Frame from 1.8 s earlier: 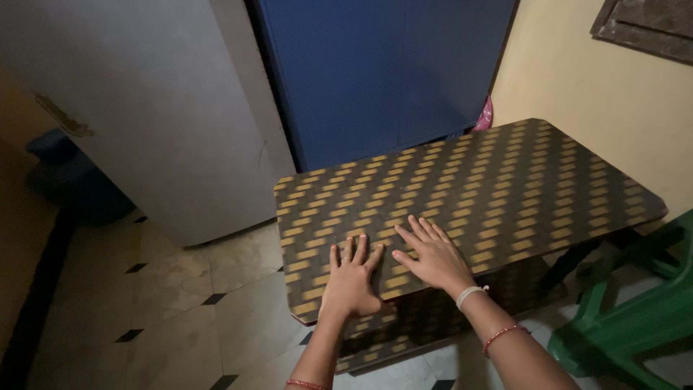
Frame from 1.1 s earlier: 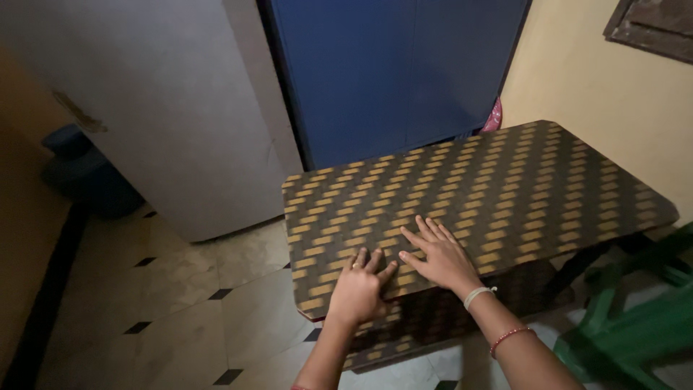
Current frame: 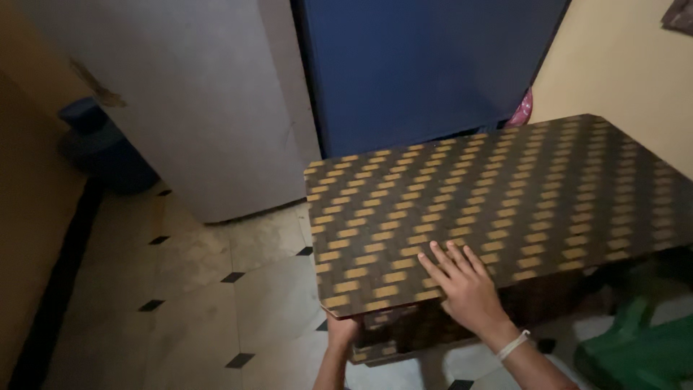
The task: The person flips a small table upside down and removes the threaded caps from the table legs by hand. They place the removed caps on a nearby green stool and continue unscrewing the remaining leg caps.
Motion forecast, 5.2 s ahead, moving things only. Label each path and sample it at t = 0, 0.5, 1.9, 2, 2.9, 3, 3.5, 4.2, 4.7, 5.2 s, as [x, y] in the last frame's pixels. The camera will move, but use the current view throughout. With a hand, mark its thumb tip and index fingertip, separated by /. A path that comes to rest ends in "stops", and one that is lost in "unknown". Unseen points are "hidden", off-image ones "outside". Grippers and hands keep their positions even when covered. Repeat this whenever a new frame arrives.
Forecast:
small two-tier table with patterned top: [493, 222] [467, 213] [442, 212] [442, 217] [421, 209] [421, 209] [417, 209] [406, 212] [401, 201] [391, 199]
left hand: [360, 296]/[349, 285] [378, 270]/[364, 264] [343, 267]/[330, 255] [342, 266]/[321, 250] [327, 254]/[308, 241] [327, 252]/[308, 241] [324, 252]/[306, 241] [318, 252]/[307, 251] [314, 281]/[308, 276] [313, 301]/[312, 294]
right hand: [449, 289]/[419, 251] [461, 236]/[430, 212] [450, 235]/[490, 219] [462, 263]/[514, 260] [432, 269]/[446, 272] [433, 265]/[450, 269] [423, 293]/[416, 272] [421, 266]/[418, 255] [403, 263]/[396, 237] [331, 319]/[329, 323]

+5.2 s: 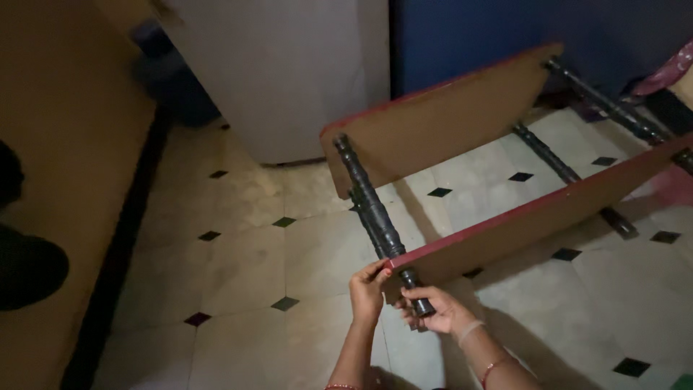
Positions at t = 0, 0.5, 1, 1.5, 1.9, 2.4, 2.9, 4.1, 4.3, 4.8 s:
small two-tier table with patterned top: [493, 165] [478, 163] [478, 158] [480, 158] [480, 164] stops
black threaded leg cap: [417, 295] [412, 281] [415, 282] [414, 280] [420, 293] stops
right hand: [408, 289]/[404, 293] [404, 290]/[406, 289] [406, 289]/[412, 293] [405, 282]/[406, 286] [410, 278]/[405, 286] [415, 279]/[415, 277] [420, 273]/[410, 279] [416, 278]/[411, 276] [419, 275]/[407, 279] [413, 280]/[416, 273]

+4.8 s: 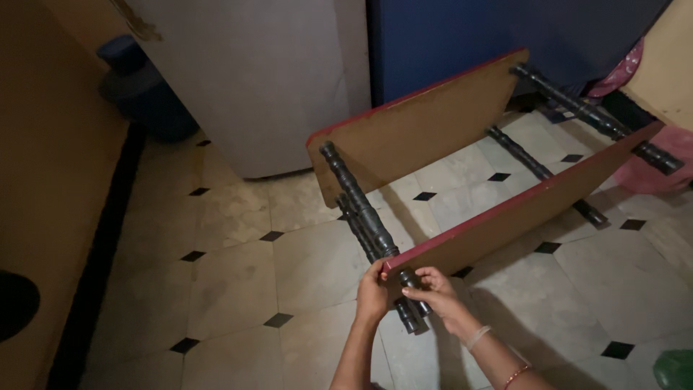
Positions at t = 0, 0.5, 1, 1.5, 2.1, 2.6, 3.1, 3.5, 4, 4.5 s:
left hand: [386, 278]/[393, 261] [385, 272]/[376, 279] [397, 266]/[410, 271] [391, 274]/[409, 277] [393, 287]/[408, 293] [398, 290]/[408, 288] [400, 287]/[408, 285] [393, 292]/[411, 296] [396, 287]/[404, 288] [397, 283]/[397, 281]
right hand: [411, 280]/[412, 273] [414, 276]/[405, 284] [412, 297]/[410, 276] [411, 278]/[405, 285] [406, 283]/[401, 288] [426, 279]/[417, 282] [411, 310]/[412, 278] [405, 286]/[402, 292] [412, 285]/[406, 287] [414, 288]/[410, 283]

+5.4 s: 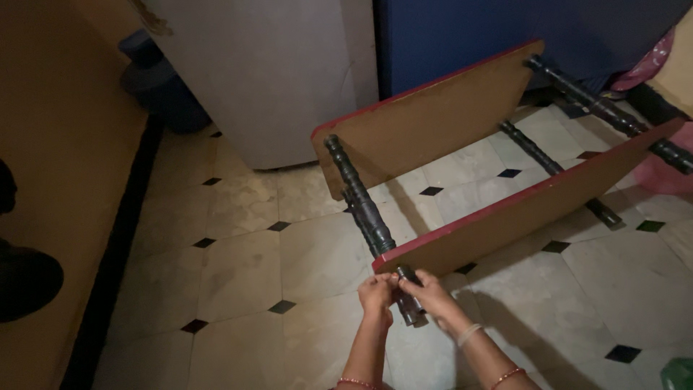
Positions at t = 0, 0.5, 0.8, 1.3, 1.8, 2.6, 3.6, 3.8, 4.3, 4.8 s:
black threaded leg cap: [413, 285] [416, 293] [373, 281] [366, 292] [364, 287] [364, 286] [361, 283] [362, 287] [366, 328] [395, 346]
black threaded leg cap: [412, 313] [412, 313] [412, 313] [412, 313] [384, 300] [385, 292] [379, 286] [383, 294] [391, 288] [391, 287]
left hand: [391, 275]/[392, 275] [410, 275]/[414, 276] [363, 250]/[375, 255] [371, 295]/[373, 256] [346, 304]/[376, 253] [348, 297]/[376, 249] [346, 294]/[371, 249] [346, 296]/[371, 249] [374, 315]/[363, 310] [403, 337]/[391, 325]
right hand: [402, 283]/[406, 278] [407, 309]/[414, 285] [459, 263]/[450, 258] [414, 303]/[403, 301] [393, 292]/[389, 299] [388, 303]/[387, 310] [386, 299]/[389, 298] [393, 299]/[394, 300] [397, 305]/[404, 304] [395, 290]/[396, 297]

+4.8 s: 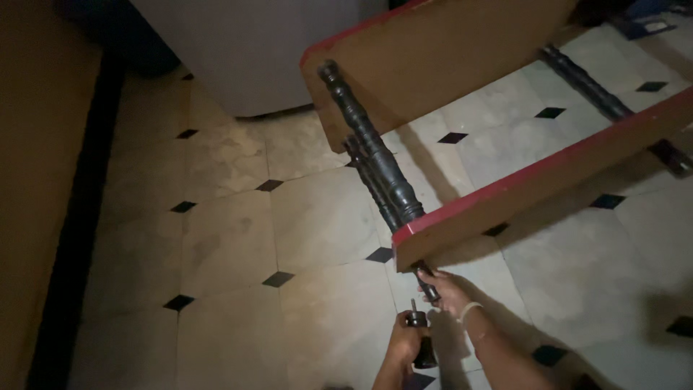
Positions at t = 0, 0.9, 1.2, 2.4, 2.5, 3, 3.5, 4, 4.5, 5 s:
black threaded leg cap: [420, 339] [416, 323] stops
left hand: [430, 330]/[413, 312] [423, 312]/[420, 303] stops
right hand: [418, 272]/[417, 278] [430, 269]/[421, 278] [417, 282]/[425, 291] [412, 282]/[426, 271] [413, 278]/[426, 274] [438, 268]/[429, 273] [414, 282]/[420, 274] [428, 270]/[424, 274] [434, 273]/[424, 278] [432, 274]/[425, 282]

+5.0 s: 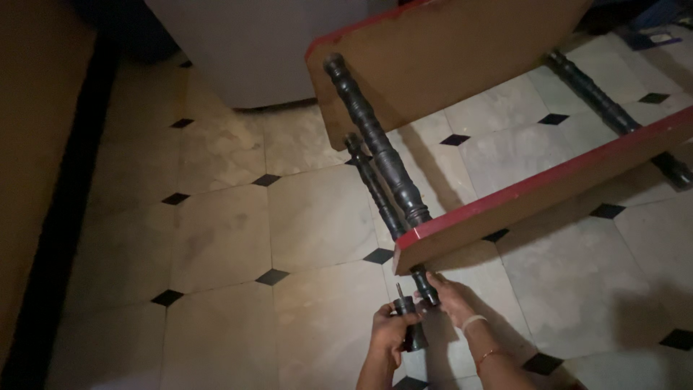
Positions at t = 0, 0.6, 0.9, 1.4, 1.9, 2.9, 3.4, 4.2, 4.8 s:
right hand: [429, 276]/[422, 283] [422, 277]/[425, 284] [416, 278]/[413, 286] [426, 280]/[424, 282] [424, 273]/[420, 279] [413, 274]/[413, 277] [433, 273]/[424, 277] [415, 284]/[426, 275] [414, 287]/[428, 278]

